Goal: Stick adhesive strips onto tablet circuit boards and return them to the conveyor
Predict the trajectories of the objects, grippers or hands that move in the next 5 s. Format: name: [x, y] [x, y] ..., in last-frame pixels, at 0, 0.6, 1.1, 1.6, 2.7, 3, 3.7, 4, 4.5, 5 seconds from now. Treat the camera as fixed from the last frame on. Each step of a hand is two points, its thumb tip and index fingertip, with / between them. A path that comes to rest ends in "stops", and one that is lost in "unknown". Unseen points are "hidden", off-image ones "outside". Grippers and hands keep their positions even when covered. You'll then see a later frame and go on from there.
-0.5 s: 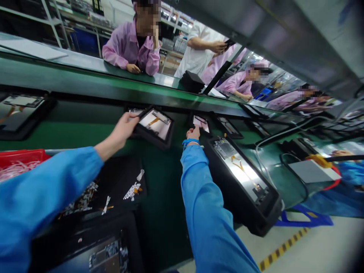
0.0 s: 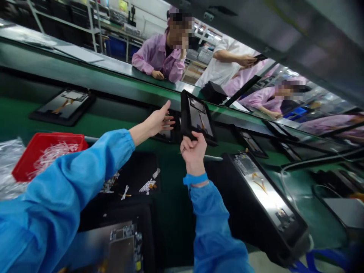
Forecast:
open tablet in black tray: [198, 118] [87, 266] stops
metal tweezers: hidden hidden [129, 162] [138, 166] [151, 188] [147, 197] [142, 196] [143, 186] [143, 190] [162, 193]
white adhesive strip with orange tab: hidden hidden [119, 166] [129, 173] [132, 194] [126, 204] [122, 204] [125, 202] [126, 203] [130, 212]
left hand: [175, 105]/[176, 113] [116, 212]/[118, 208] [116, 165]/[114, 165] [113, 165]/[100, 173] unknown
right hand: [192, 127]/[191, 140] [112, 167]/[113, 163] [113, 171]/[126, 168] [132, 172]/[129, 166] [136, 193]/[136, 193] [132, 201]/[130, 203] [128, 204]/[126, 205] [130, 201]/[127, 191] [131, 201]/[129, 193] [161, 180]/[159, 193]

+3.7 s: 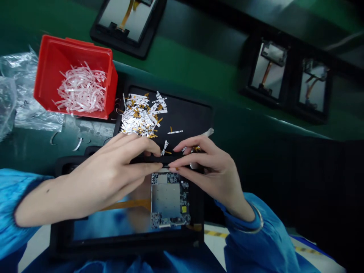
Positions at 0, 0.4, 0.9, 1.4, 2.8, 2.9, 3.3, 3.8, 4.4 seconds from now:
metal tweezers: [195, 163] [198, 150] [198, 155] [247, 174] [222, 162] [224, 162] [226, 163] [223, 222] outside
white adhesive strip with orange tab: [166, 166] [169, 164] [171, 166] [177, 178] [177, 179] [177, 179] [177, 179] [179, 181] [182, 185]
left hand: [148, 169]/[163, 169] [153, 174]/[166, 169] [152, 175]/[168, 174] [172, 175]/[178, 175] [156, 197]/[174, 190] [157, 197]/[174, 188] [156, 198]/[175, 187] [150, 189]/[173, 194] [158, 214]/[177, 207]
right hand: [171, 166]/[170, 167] [174, 163]/[172, 151] [177, 164]/[176, 154] [254, 153]/[235, 170] [198, 169]/[222, 161] [198, 168]/[222, 161] [198, 170]/[223, 164] unknown

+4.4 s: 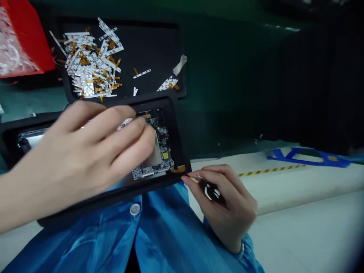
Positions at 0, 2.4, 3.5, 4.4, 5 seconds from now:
open tablet in black tray: [100, 155] [62, 194] [98, 166] [95, 158] [91, 153]
metal tweezers: [208, 190] outside hidden [184, 186] [174, 185]
white adhesive strip with orange tab: [147, 115] [132, 111] hidden hidden [136, 103]
left hand: [128, 152]/[150, 141] [86, 117]/[105, 122] [162, 165]/[169, 152] [152, 159]/[155, 143] [133, 156]/[148, 151]
right hand: [185, 177]/[188, 179] outside [183, 182]/[177, 172] [176, 168]/[167, 169] [167, 163]/[168, 169]

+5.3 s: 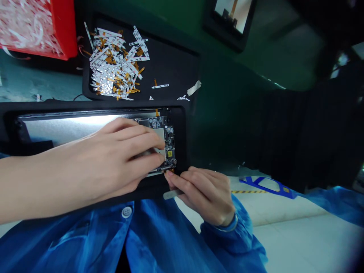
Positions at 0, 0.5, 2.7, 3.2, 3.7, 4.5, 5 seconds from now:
open tablet in black tray: [100, 152] [100, 153] hidden outside outside stops
open tablet in black tray: [230, 17] [230, 17] outside hidden [112, 170] [110, 164] [110, 164]
metal tweezers: [173, 194] [175, 184] hidden hidden hidden [182, 77] [201, 54]
white adhesive strip with orange tab: [160, 86] [160, 86] [160, 86] [160, 86] [158, 87] [153, 90] [157, 95]
left hand: [146, 168]/[161, 163] [149, 173]/[156, 170] unknown
right hand: [170, 175]/[169, 180] [171, 173]/[169, 174] outside/[281, 3] outside [149, 83]/[152, 80] [157, 83]/[164, 87] [157, 80]/[157, 81]

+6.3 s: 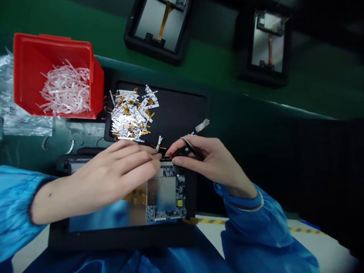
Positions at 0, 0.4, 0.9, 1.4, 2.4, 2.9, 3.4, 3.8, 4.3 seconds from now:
open tablet in black tray: [122, 201] [122, 201] [122, 201] [122, 201] [122, 201] [122, 201] [122, 201] [123, 197] [118, 185]
metal tweezers: [191, 148] [206, 139] [210, 137] [210, 139] [216, 140] [296, 186] [218, 234] [209, 240] [188, 257]
left hand: [147, 172]/[160, 167] [153, 170]/[165, 161] [157, 185]/[163, 177] [148, 187]/[164, 176] [152, 183]/[172, 170] [146, 179]/[168, 172] [151, 187]/[168, 174] [151, 183]/[170, 172] [177, 215]/[177, 213]
right hand: [168, 158]/[168, 157] [197, 144]/[190, 139] [187, 149]/[207, 139] [187, 150]/[208, 140] [185, 155]/[207, 144] [270, 176]/[268, 189] [194, 223]/[199, 227] [189, 221]/[193, 228] [183, 228]/[177, 231]

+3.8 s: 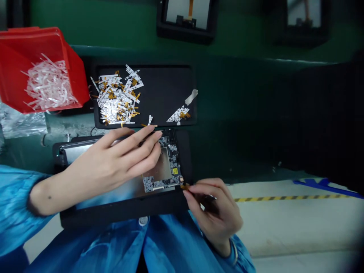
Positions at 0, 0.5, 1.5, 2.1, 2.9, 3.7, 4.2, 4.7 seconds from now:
open tablet in black tray: [124, 179] [119, 171] [115, 171] [115, 170] [115, 170] hidden hidden [129, 85]
metal tweezers: [206, 199] [188, 218] [188, 215] [185, 218] [178, 211] [266, 176] hidden hidden
left hand: [140, 154]/[159, 144] [173, 182]/[171, 180] [174, 177]/[168, 178] [166, 181]/[168, 179] [163, 187]/[169, 188] unknown
right hand: [187, 188]/[189, 191] [182, 196]/[176, 198] [185, 197]/[182, 194] [183, 197]/[182, 195] [180, 197]/[177, 191] [222, 163]/[222, 160] unknown

